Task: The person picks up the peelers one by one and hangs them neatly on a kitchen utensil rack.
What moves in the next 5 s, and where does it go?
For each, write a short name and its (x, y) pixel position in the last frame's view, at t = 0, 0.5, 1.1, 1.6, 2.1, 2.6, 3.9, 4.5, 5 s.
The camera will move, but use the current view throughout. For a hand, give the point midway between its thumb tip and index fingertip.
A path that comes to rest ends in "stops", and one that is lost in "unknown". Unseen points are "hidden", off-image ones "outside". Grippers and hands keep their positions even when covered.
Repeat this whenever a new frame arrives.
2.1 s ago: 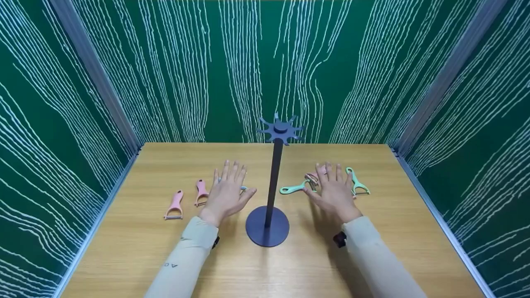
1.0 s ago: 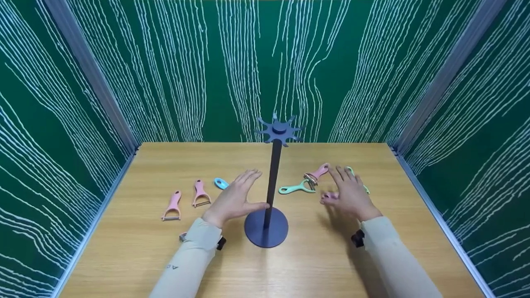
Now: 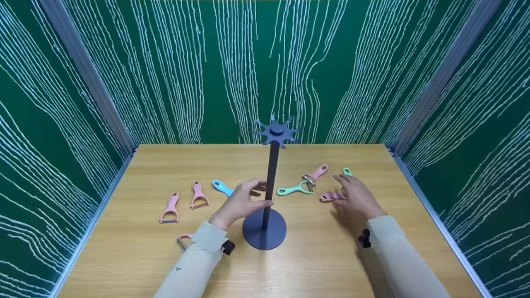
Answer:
pink peeler: (334, 196) (334, 196) (334, 196) (330, 197) (329, 194) (330, 189) (324, 178) (319, 174) (316, 169)
right hand: (345, 186) (343, 190) (339, 193) (338, 195) (338, 194) (342, 189) (336, 181) (330, 173) (326, 167)

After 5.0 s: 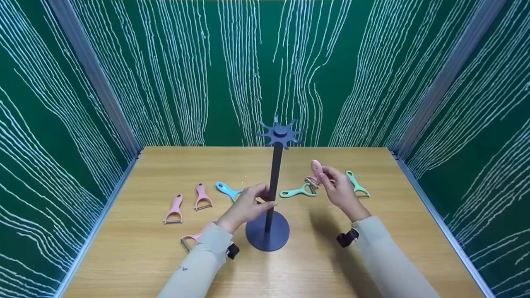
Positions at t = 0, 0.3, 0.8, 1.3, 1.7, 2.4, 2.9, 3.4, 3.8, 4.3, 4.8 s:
pink peeler: (318, 171) (315, 168) (310, 165) (307, 164) (305, 165) (296, 170) (289, 167) (286, 165) (284, 167) (284, 163) (284, 163)
right hand: (329, 169) (326, 166) (321, 163) (318, 162) (316, 163) (309, 170) (302, 165) (299, 161) (297, 165) (303, 160) (311, 158)

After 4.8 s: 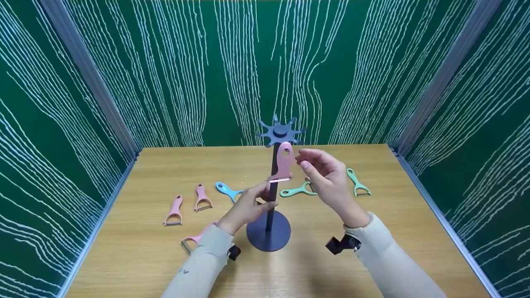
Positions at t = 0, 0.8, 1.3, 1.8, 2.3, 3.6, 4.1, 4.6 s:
right hand: (312, 157) (316, 159) (318, 160) (320, 162) (319, 167) (313, 181) (310, 184) (309, 188)

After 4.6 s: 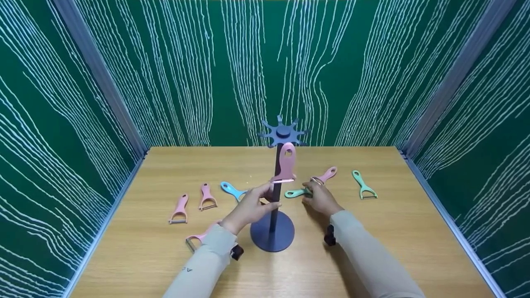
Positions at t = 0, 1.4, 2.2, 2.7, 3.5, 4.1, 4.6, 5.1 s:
mint green peeler: (301, 192) (298, 197) (298, 190) (298, 187) (302, 182) (304, 178) (304, 176) (309, 172)
right hand: (314, 190) (312, 197) (311, 192) (311, 188) (311, 183) (314, 179) (315, 177) (321, 172)

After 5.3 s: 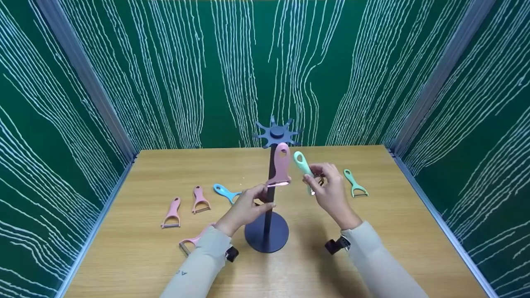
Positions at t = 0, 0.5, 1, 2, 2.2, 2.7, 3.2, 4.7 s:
mint green peeler: (306, 171) (309, 166) (313, 163) (304, 161) (301, 162) (299, 163) (293, 164) (293, 164)
right hand: (316, 170) (319, 166) (324, 163) (315, 161) (312, 162) (310, 162) (315, 162) (335, 165)

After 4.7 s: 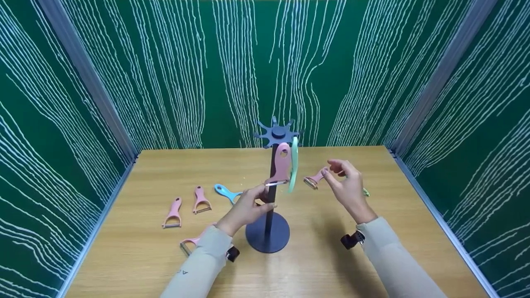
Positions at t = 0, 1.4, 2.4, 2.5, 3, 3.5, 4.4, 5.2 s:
pink peeler: (318, 177) (318, 177) (318, 177) (318, 177) (318, 177) (318, 176) (318, 193) (318, 196)
right hand: (336, 165) (327, 181) (325, 184) (324, 184) (320, 183) (319, 186) (326, 205) (330, 192)

